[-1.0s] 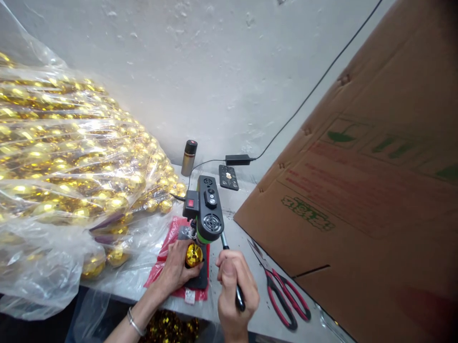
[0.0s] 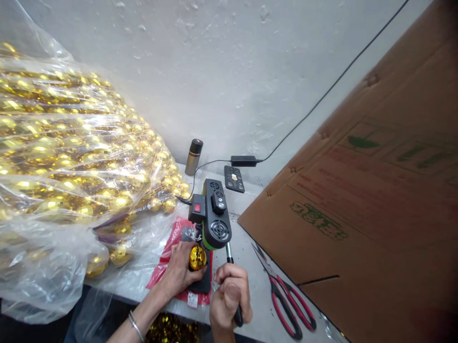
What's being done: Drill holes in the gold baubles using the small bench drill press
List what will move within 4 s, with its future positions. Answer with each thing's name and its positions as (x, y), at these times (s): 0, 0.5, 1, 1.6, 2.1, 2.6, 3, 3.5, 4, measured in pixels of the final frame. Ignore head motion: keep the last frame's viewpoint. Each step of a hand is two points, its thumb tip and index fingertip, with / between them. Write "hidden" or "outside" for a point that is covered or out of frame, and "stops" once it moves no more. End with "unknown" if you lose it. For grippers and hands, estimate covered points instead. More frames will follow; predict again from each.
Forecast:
drill press lever with black grip: (235, 293) (235, 294) (224, 287) (250, 281) (240, 288) (239, 284) (237, 284) (240, 285) (241, 283)
gold bauble: (198, 257) (198, 258) (198, 258) (196, 269) hidden hidden hidden hidden hidden
gold bauble: hidden hidden hidden hidden hidden hidden hidden (154, 232) (184, 266)
left hand: (199, 267)/(199, 248) (200, 268)/(199, 248) (201, 267)/(199, 248) (195, 281)/(196, 257) (160, 225)/(165, 219) (177, 212)/(174, 210) (168, 223)/(167, 217) (168, 224)/(163, 214) (187, 253)/(182, 240)
right hand: (231, 282)/(216, 291) (231, 283)/(218, 293) (225, 285)/(211, 293) (240, 260)/(228, 277) (231, 266)/(220, 282) (230, 265)/(218, 278) (231, 268)/(218, 279) (232, 266)/(219, 277) (233, 264)/(220, 275)

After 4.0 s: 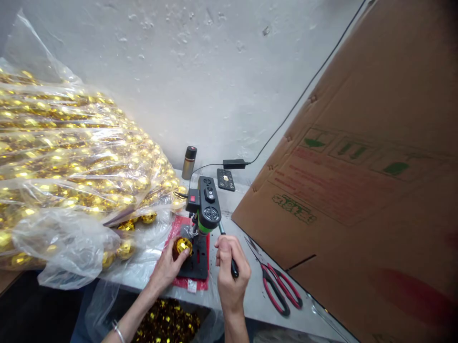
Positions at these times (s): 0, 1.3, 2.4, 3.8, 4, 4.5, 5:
drill press lever with black grip: (230, 255) (227, 268) (227, 269) (229, 258) stops
gold bauble: (184, 248) (196, 245) (195, 245) (167, 307) hidden hidden hidden
gold bauble: (148, 217) (148, 217) (148, 217) (150, 217) (156, 214) (185, 245) (191, 248)
left hand: (187, 248)/(182, 238) (198, 261)/(197, 243) (200, 262)/(197, 243) (152, 217)/(152, 220) (160, 213)/(160, 214) (190, 250)/(186, 237) (191, 259)/(192, 240)
right hand: (223, 241)/(214, 252) (224, 257)/(214, 268) (222, 260)/(213, 271) (223, 245)/(216, 260) (223, 245)/(215, 259) (226, 240)/(216, 255) (226, 243)/(215, 254)

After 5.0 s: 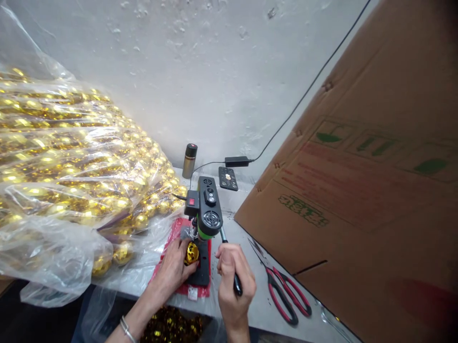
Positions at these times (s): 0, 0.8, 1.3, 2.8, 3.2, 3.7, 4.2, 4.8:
drill press lever with black grip: (233, 270) (236, 265) (234, 270) (229, 280) (229, 277) (216, 272) (232, 274) (228, 272)
gold bauble: (190, 253) (189, 250) (196, 252) (196, 252) (195, 253) (194, 252) (181, 300) hidden
left hand: (191, 262)/(192, 242) (189, 259)/(188, 241) (198, 261)/(196, 244) (199, 266)/(198, 247) (201, 267)/(198, 246) (202, 267)/(199, 246) (180, 284)/(175, 259) (147, 215)/(144, 212)
right hand: (226, 252)/(215, 265) (228, 247)/(219, 265) (227, 251)/(217, 266) (223, 270)/(212, 282) (226, 267)/(213, 280) (213, 271)/(204, 281) (225, 254)/(216, 270) (221, 256)/(213, 273)

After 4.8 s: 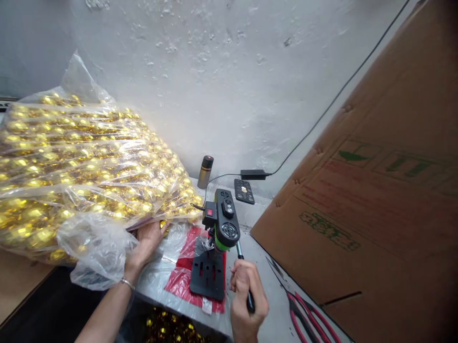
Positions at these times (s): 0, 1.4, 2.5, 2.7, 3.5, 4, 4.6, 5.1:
drill press lever with black grip: (246, 285) (251, 284) (246, 293) (245, 294) (237, 290) (256, 280) (249, 284) (255, 278)
gold bauble: (162, 225) (210, 266) (210, 267) (211, 267) (212, 268) (207, 299) hidden hidden
gold bauble: hidden hidden hidden hidden hidden hidden (172, 227) (187, 242)
left hand: (165, 221)/(161, 218) (211, 275)/(210, 256) (215, 274)/(210, 256) (215, 274)/(210, 256) (215, 278)/(211, 258) (211, 318)/(209, 285) (176, 221)/(170, 224) (190, 236)/(188, 234)
right hand: (239, 268)/(231, 284) (243, 267)/(233, 278) (242, 282)/(229, 294) (241, 281)/(229, 294) (238, 288)/(224, 297) (249, 255)/(239, 273) (242, 266)/(235, 286) (247, 257)/(239, 279)

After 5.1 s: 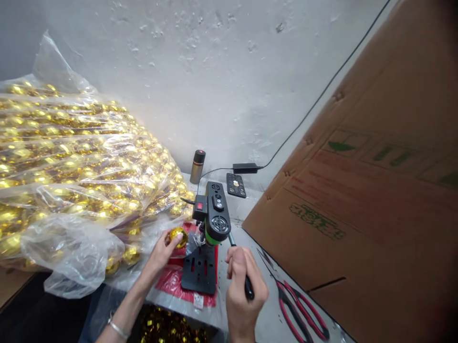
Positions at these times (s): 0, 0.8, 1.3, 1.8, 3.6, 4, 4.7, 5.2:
drill press lever with black grip: (243, 273) (243, 275) (236, 284) (235, 288) hidden (239, 277) (238, 280) (242, 276)
gold bauble: (178, 238) (199, 262) (201, 261) (202, 263) (203, 265) hidden hidden hidden
gold bauble: hidden hidden hidden hidden hidden hidden (175, 222) (191, 255)
left hand: (181, 233)/(179, 230) (201, 270)/(200, 251) (205, 271)/(203, 252) (205, 272)/(204, 253) (204, 281)/(203, 255) (168, 230)/(173, 223) (178, 217)/(178, 219) (191, 250)/(185, 244)
right hand: (236, 253)/(227, 275) (235, 253)/(225, 270) (231, 268)/(221, 283) (232, 277)/(220, 289) unknown

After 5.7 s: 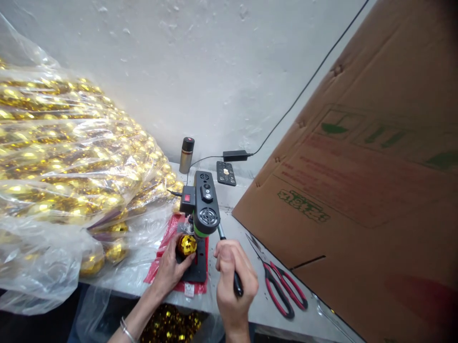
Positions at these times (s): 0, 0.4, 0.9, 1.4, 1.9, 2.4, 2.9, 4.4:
drill press lever with black grip: (232, 270) (235, 264) (224, 276) (226, 277) (226, 278) (226, 277) (219, 276) (227, 271)
gold bauble: (188, 245) (191, 251) (193, 251) (193, 252) (194, 252) (194, 253) (195, 253) hidden
left hand: (190, 252)/(183, 236) (192, 260)/(190, 240) (193, 262)/(192, 242) stops
right hand: (225, 248)/(214, 265) (226, 240)/(218, 265) (221, 264)/(210, 278) (221, 266)/(209, 278) (222, 267)/(211, 280) (222, 268)/(210, 280) (218, 271)/(204, 282) (221, 253)/(212, 267)

